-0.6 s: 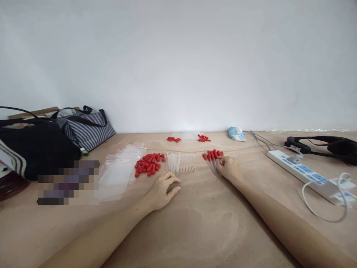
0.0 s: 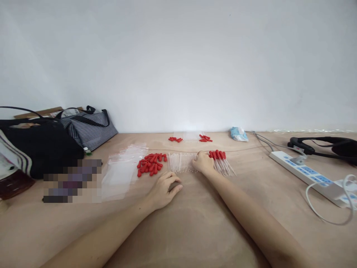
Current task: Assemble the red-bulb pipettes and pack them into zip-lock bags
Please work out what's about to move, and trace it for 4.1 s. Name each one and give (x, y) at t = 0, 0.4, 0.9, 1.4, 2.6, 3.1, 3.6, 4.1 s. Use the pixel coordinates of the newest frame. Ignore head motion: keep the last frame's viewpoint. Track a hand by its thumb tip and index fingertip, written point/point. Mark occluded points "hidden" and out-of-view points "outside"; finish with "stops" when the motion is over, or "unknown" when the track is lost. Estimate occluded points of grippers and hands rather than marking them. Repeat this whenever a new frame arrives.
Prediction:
red rubber bulb: (165, 159) (165, 159) (170, 159) (181, 189) (183, 189) (183, 190) (184, 192) (202, 158)
clear glass pipette tube: (197, 161) (197, 160) (206, 169) (198, 182) (193, 188) (192, 190) (191, 192) (212, 166)
left hand: (180, 185)/(182, 185) (165, 155)/(168, 154) (170, 160)/(174, 160) (185, 192)/(185, 188) (185, 189)/(186, 193) (186, 191)/(187, 195) (187, 192)/(189, 197) (180, 188)/(181, 169)
right hand: (195, 160)/(198, 157) (196, 159)/(198, 156) (209, 174)/(203, 171) (203, 184)/(198, 184) (200, 187)/(189, 186) (195, 189)/(195, 195) (192, 190)/(193, 198) (211, 168)/(206, 169)

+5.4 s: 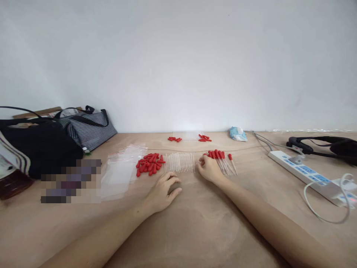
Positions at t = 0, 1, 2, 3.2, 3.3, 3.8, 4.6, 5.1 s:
red rubber bulb: hidden (174, 165) (183, 188) (202, 156) (203, 156) hidden hidden (203, 156)
clear glass pipette tube: (196, 162) (203, 171) (191, 188) (208, 166) (207, 165) hidden hidden hidden
clear glass pipette tube: hidden hidden hidden hidden hidden hidden (196, 160) (202, 172)
left hand: (179, 189)/(182, 184) (173, 167)/(175, 168) (184, 187)/(186, 191) (178, 183)/(179, 176) (178, 183)/(179, 179) (178, 183)/(179, 182) (161, 163)/(162, 164) (160, 162)/(163, 162)
right hand: (200, 164)/(199, 161) (206, 175)/(200, 170) (195, 190)/(189, 191) (207, 166)/(204, 161) (207, 163)/(205, 160) (198, 160)/(197, 161) (196, 160)/(195, 158) (206, 177)/(202, 173)

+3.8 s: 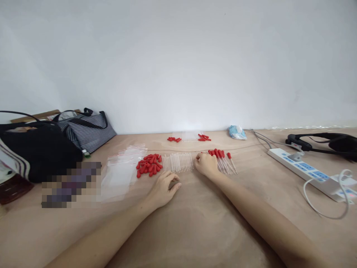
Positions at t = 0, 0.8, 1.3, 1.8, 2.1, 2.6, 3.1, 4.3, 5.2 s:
red rubber bulb: hidden hidden (159, 162) (182, 186) (182, 182) (183, 183) (183, 189) (201, 155) (200, 155)
clear glass pipette tube: hidden (196, 159) (203, 172) (199, 179) (195, 181) (193, 183) (193, 187) (207, 163) hidden
red rubber bulb: hidden hidden hidden hidden hidden hidden hidden (157, 170) (169, 168)
left hand: (179, 183)/(179, 182) (161, 164)/(163, 165) (161, 163)/(163, 163) (184, 192)/(184, 191) (182, 183)/(187, 178) (184, 184)/(188, 186) (187, 189)/(188, 191) (163, 172)/(158, 169) (168, 170)/(167, 173)
right hand: (198, 159)/(197, 161) (196, 160)/(195, 158) (206, 176)/(202, 173) (202, 181)/(197, 180) (200, 183)/(195, 181) (198, 186)/(191, 183) (198, 188)/(192, 189) (207, 159)/(207, 161) (198, 158)/(198, 160)

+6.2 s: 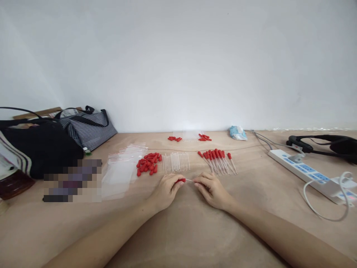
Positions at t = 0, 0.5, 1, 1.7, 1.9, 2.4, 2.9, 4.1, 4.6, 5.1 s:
red rubber bulb: (181, 180) (181, 188) (182, 187) (199, 154) hidden hidden hidden hidden hidden hidden
clear glass pipette tube: (192, 181) (192, 187) (190, 186) (204, 162) hidden hidden hidden hidden hidden hidden
red rubber bulb: hidden hidden hidden (153, 169) (154, 169) (171, 173) (178, 184) (180, 190) (197, 154) (198, 154)
clear glass pipette tube: hidden hidden hidden hidden hidden (187, 159) (195, 175) (191, 189) (206, 161) (202, 162)
left hand: (183, 182)/(186, 184) (186, 188)/(187, 191) (186, 188)/(189, 191) (158, 170)/(154, 168) (158, 169)/(154, 168) (167, 172)/(166, 174) (179, 184)/(182, 187) (185, 190)/(185, 193) (172, 178)/(173, 169) (171, 180)/(172, 182)
right hand: (197, 184)/(191, 184) (197, 188)/(190, 189) (194, 190)/(190, 192) (202, 159)/(202, 159) (194, 159)/(195, 161) (188, 160)/(190, 162) (201, 179)/(194, 175) (194, 189)/(190, 192) (203, 163)/(202, 166) (203, 158)/(203, 159)

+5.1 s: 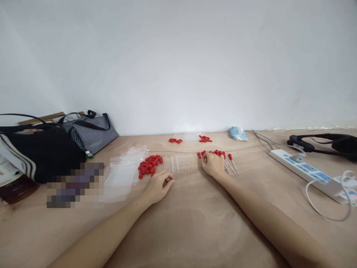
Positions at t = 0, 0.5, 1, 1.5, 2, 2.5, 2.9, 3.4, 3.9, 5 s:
red rubber bulb: hidden (153, 159) (170, 171) (179, 186) (180, 185) (179, 192) (180, 193) (218, 161) (234, 162) hidden
clear glass pipette tube: hidden (192, 160) (196, 160) (190, 184) (190, 185) (190, 189) (190, 191) (227, 168) hidden hidden
left hand: (173, 182)/(173, 184) (157, 159)/(154, 161) (171, 171)/(171, 173) (181, 186)/(185, 187) (182, 185)/(185, 187) (184, 191)/(185, 195) (185, 193)/(186, 196) (176, 185)/(176, 179) (177, 186)/(177, 185) (157, 159)/(154, 162)
right hand: (204, 160)/(204, 160) (192, 160)/(195, 161) (197, 162)/(196, 163) (198, 188)/(190, 185) (196, 190)/(190, 187) (199, 188)/(190, 189) (193, 190)/(190, 195) (216, 165)/(214, 166) (230, 161)/(230, 162) (200, 165)/(201, 166)

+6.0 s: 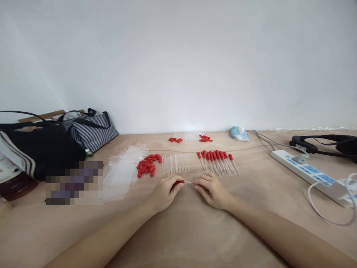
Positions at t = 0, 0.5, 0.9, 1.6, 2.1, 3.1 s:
red rubber bulb: (180, 182) (180, 189) (181, 192) (203, 154) (203, 154) hidden
clear glass pipette tube: (191, 183) (189, 187) (190, 191) (208, 163) hidden hidden
left hand: (182, 184)/(184, 185) (184, 189)/(184, 192) (185, 192)/(185, 194) (178, 184)/(180, 183) (178, 185)/(180, 183) (161, 155)/(162, 155)
right hand: (197, 188)/(190, 185) (200, 188)/(190, 186) (193, 190)/(188, 192) (205, 160)/(206, 158) (203, 159)/(206, 159) (192, 161)/(193, 164)

